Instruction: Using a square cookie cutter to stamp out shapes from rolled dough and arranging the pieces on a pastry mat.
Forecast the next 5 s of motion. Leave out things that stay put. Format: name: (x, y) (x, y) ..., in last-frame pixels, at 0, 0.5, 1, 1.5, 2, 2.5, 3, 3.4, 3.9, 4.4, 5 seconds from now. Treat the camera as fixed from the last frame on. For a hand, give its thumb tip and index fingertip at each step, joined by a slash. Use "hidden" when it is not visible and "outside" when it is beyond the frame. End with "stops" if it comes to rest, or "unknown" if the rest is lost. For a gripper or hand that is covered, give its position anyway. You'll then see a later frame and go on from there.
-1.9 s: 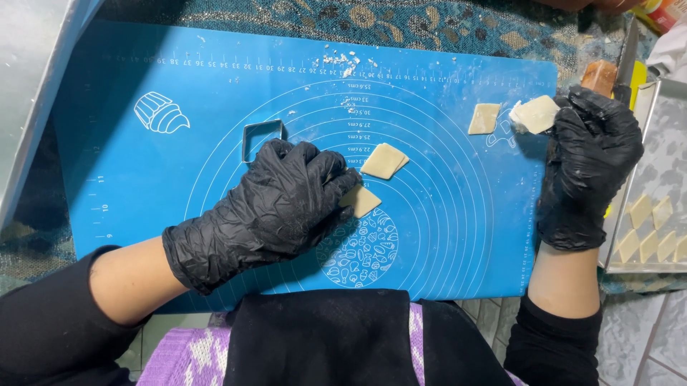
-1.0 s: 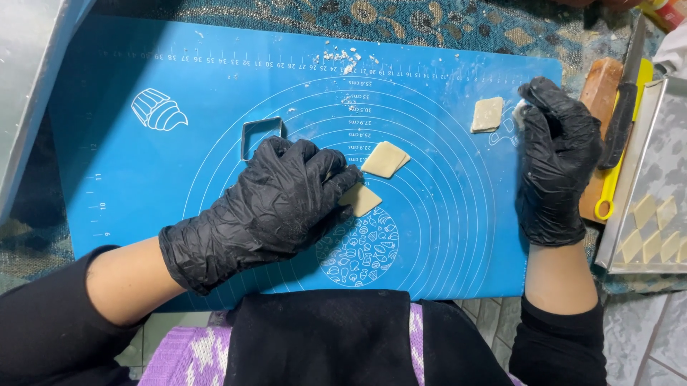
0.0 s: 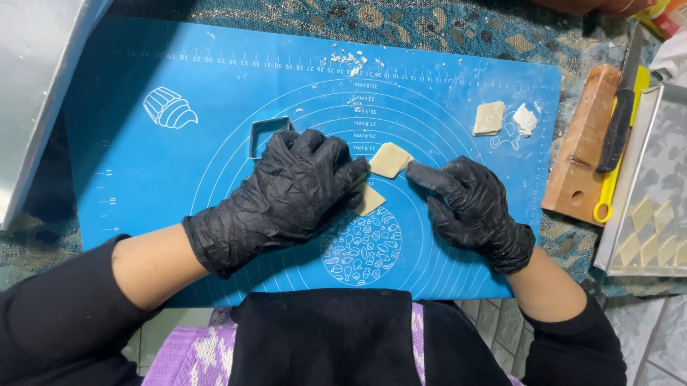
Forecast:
diamond-shaped dough piece: (389, 160) (382, 166) (384, 158) (427, 155) (535, 105) (544, 105) (533, 102) (524, 114) (523, 120) stops
right hand: (434, 203)/(416, 172) (385, 174)/(381, 140) (395, 173)/(384, 153) (442, 165)/(441, 142) (549, 96)/(539, 90) (548, 97)/(556, 89) (540, 105)/(538, 94) (533, 115)/(535, 101) (528, 120)/(532, 102) (522, 132)/(530, 103) (527, 135)/(526, 106)

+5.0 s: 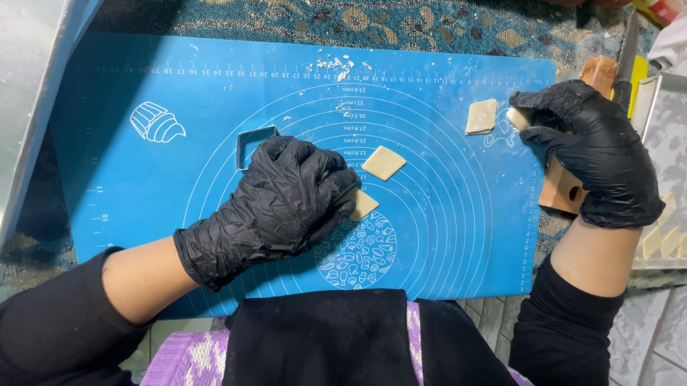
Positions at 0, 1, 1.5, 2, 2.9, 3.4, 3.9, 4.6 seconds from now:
diamond-shaped dough piece: (518, 118) (536, 109) (550, 95) (571, 86) (574, 61) (602, 48) (634, 69) (582, 78)
right hand: (522, 130)/(520, 100) (553, 99)/(550, 94) (570, 88)/(564, 80) (582, 86)/(588, 74) (569, 87)/(591, 38) (605, 76)/(613, 42) (602, 66)/(596, 47) (586, 74)/(581, 53)

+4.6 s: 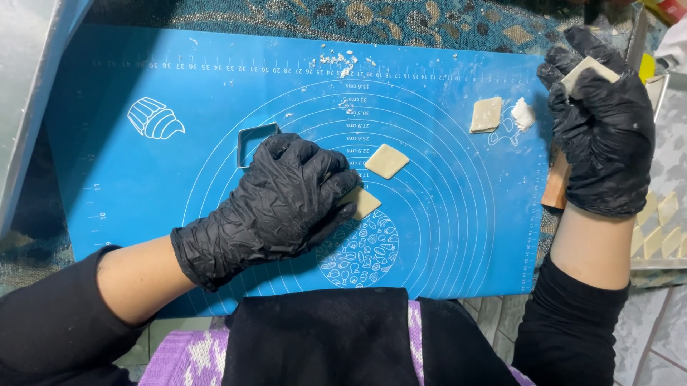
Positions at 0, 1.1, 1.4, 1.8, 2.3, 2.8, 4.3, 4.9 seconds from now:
diamond-shaped dough piece: (486, 114) (486, 114) (481, 118) (474, 123) stops
diamond-shaped dough piece: (589, 74) (547, 104) (507, 104) (498, 107) (486, 110) stops
diamond-shaped dough piece: (386, 161) (386, 161) (386, 161) (386, 161) (384, 159) (380, 161) (532, 96) (521, 87)
right hand: (593, 70)/(588, 49) (533, 87)/(538, 80) (496, 98)/(512, 69) (476, 117)/(475, 105) (395, 162)/(397, 131) (391, 169)/(388, 135) (535, 91)/(535, 77) (524, 92)/(526, 78)

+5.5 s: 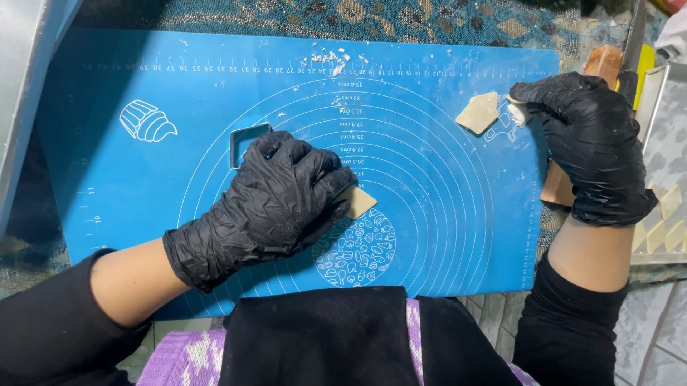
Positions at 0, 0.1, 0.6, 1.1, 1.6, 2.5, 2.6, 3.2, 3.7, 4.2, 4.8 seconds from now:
diamond-shaped dough piece: (515, 102) (515, 102) (516, 109) (516, 108) (517, 107) (516, 112) (516, 112) (519, 110) (520, 103) (553, 88) (574, 77)
right hand: (531, 106)/(521, 90) (528, 107)/(521, 91) (528, 110)/(525, 90) (522, 116)/(525, 87) (532, 112)/(528, 84) (526, 116)/(520, 92) (524, 120)/(519, 94) (513, 136)/(520, 96) (536, 101)/(534, 92) (573, 76)/(559, 60) (587, 60)/(578, 48)

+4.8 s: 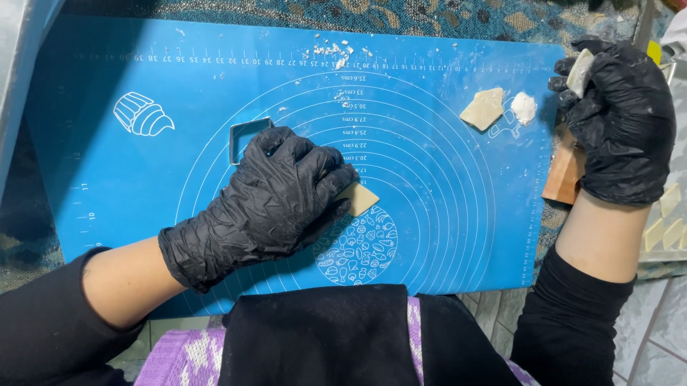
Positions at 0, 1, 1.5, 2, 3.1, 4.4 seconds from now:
diamond-shaped dough piece: (580, 73) (591, 76) (584, 89) (582, 84) (488, 104) (488, 104)
left hand: (352, 207)/(345, 172) (352, 204)/(343, 171) (350, 207)/(344, 172) (350, 205)/(345, 171) (348, 203)/(344, 173) (341, 198)/(343, 175)
right hand: (594, 56)/(585, 43) (573, 90)/(602, 10) (577, 87)/(596, 68) (567, 98)/(610, 10) (534, 87)/(585, 58) (371, 196)/(360, 182)

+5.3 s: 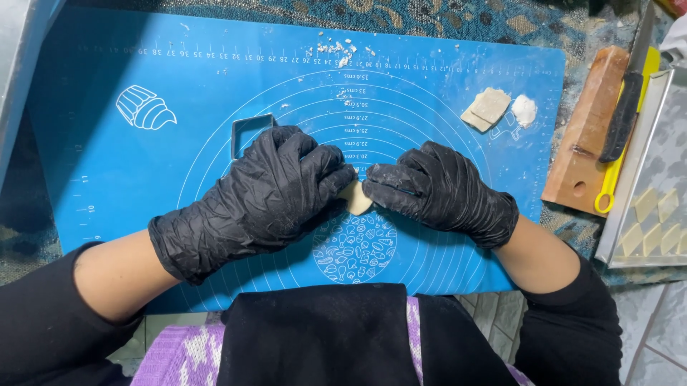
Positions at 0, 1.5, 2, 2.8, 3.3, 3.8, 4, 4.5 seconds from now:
diamond-shaped dough piece: (357, 197) (526, 103) (526, 107) (525, 109) (525, 107) (529, 102) (536, 100) (560, 100)
right hand: (387, 179)/(366, 184) (545, 111)/(540, 102) (536, 118)/(542, 89) (537, 115)/(539, 81) (523, 123)/(535, 86) (527, 113)/(538, 90) (545, 103)/(547, 79) (582, 94)/(587, 55)

